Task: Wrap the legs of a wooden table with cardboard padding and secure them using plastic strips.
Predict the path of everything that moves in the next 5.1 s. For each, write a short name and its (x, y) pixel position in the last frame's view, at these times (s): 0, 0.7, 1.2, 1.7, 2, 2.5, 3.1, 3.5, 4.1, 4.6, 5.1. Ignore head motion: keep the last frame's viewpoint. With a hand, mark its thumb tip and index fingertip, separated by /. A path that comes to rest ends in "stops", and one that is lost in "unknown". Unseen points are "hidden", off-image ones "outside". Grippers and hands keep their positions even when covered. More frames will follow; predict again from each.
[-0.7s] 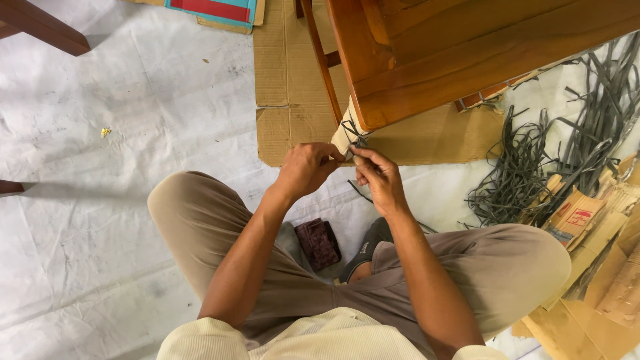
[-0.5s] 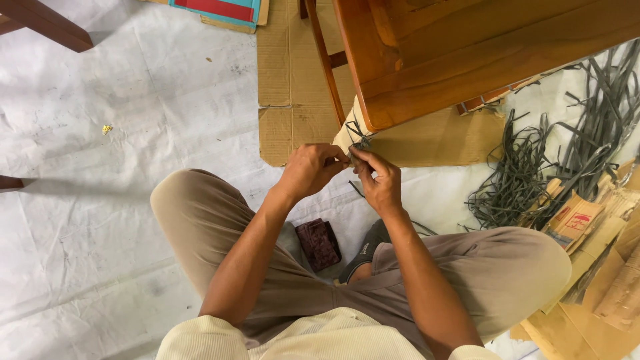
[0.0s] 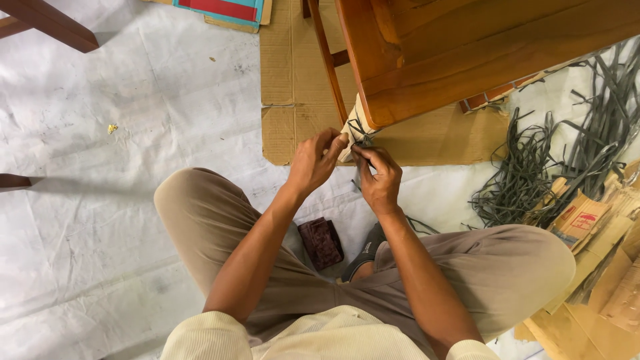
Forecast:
left hand: (348, 140)/(343, 142) (351, 140)/(351, 146) (351, 140)/(352, 147) (344, 144)/(343, 146) (345, 148)/(346, 148) (346, 134)/(346, 139) (347, 130)/(348, 134) (354, 142)/(348, 138) (356, 149)/(347, 148) (385, 181)/(376, 179) (397, 210)/(395, 200)
right hand: (361, 156)/(356, 146) (359, 153)/(363, 151) (358, 154)/(360, 148) (353, 156)/(353, 148) (352, 158)/(352, 151) (357, 156)/(359, 154) (357, 158)/(359, 158) (358, 157)/(361, 153) (364, 163)/(372, 152) (409, 169)/(413, 165) (465, 178)/(481, 178)

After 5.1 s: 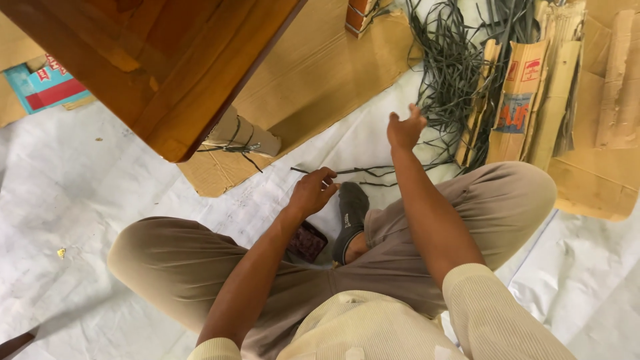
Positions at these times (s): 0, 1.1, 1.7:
black plastic strip: hidden (334, 139) (320, 135)
left hand: (338, 186)/(333, 177) (305, 160)/(301, 158) (306, 178)/(305, 177)
right hand: (394, 115)/(411, 106) (312, 171)/(310, 168) (319, 146)/(313, 151)

